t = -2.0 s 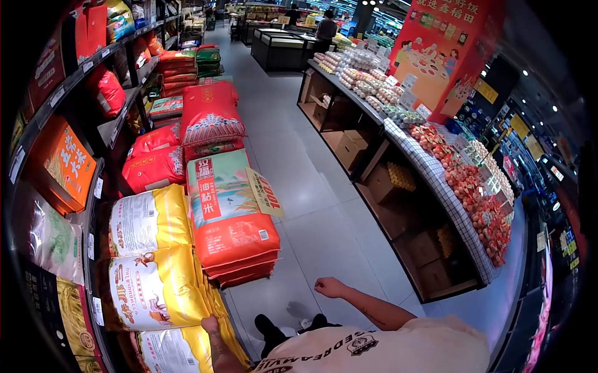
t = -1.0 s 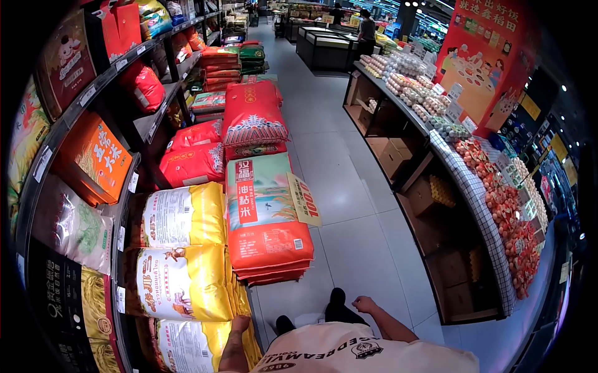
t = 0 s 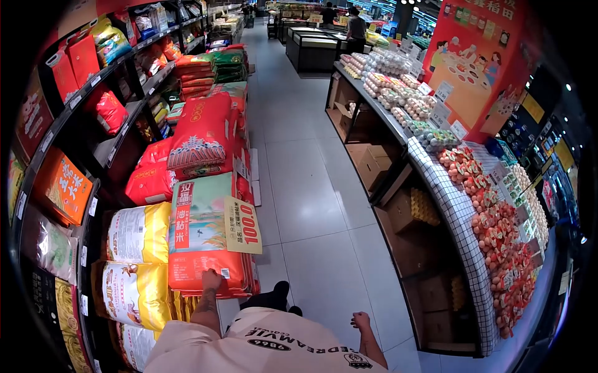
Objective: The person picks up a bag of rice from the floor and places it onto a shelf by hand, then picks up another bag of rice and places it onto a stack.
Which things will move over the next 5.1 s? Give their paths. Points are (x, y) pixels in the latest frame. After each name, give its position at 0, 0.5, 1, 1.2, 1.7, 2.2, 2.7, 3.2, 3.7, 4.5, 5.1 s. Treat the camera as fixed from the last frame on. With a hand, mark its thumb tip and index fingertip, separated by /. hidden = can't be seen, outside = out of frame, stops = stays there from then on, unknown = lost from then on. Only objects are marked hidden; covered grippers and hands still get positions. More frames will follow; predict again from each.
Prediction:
mint-green and orange rice bag: (229, 91) (229, 91) (229, 91) (229, 91) (229, 91) (229, 91) (231, 92) (229, 93) (232, 85) (226, 86) (228, 77)
left hand: (219, 274)/(215, 271) (215, 222)/(208, 217) (207, 194)/(199, 188) (207, 192)/(200, 186) (213, 184)/(205, 181) (249, 159)/(247, 162) (252, 111)/(251, 114) (250, 107)/(248, 111) (249, 81)/(248, 82) (238, 81)/(236, 83) (234, 77)/(234, 79)
right hand: (352, 314)/(353, 316) (346, 309)/(347, 313) (317, 207)/(320, 209) (310, 210)/(314, 213) (319, 172)/(321, 175) (320, 145)/(322, 149) (314, 123)/(315, 126) (305, 106)/(307, 109) (300, 80)/(301, 82) (287, 75)/(289, 77) (277, 66)/(278, 68)

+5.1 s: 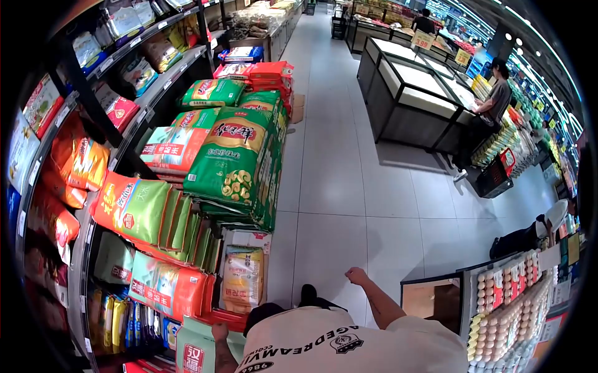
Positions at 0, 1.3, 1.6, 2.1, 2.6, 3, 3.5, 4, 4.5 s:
left hand: (223, 323)/(223, 324) (194, 289)/(191, 288) (190, 284)/(189, 284) (166, 253)/(165, 247) (148, 228)/(143, 216) stops
right hand: (345, 274)/(348, 274) (305, 307)/(308, 307) (292, 338)/(294, 341) (295, 329)/(298, 330) (295, 339)/(298, 340) (294, 333)/(298, 334) (293, 335)/(297, 335) (281, 325)/(286, 325) (285, 326)/(290, 326)

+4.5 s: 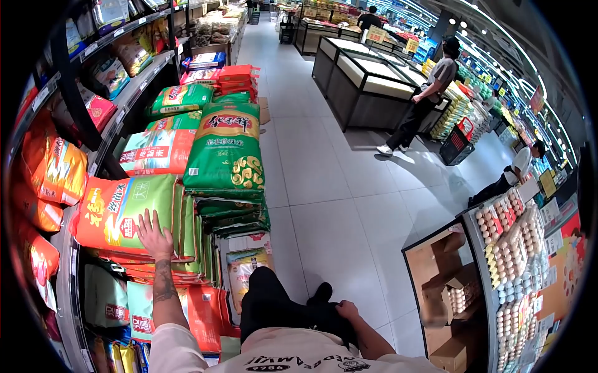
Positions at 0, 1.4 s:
right hand: (337, 306)/(339, 306) (347, 310)/(354, 314)

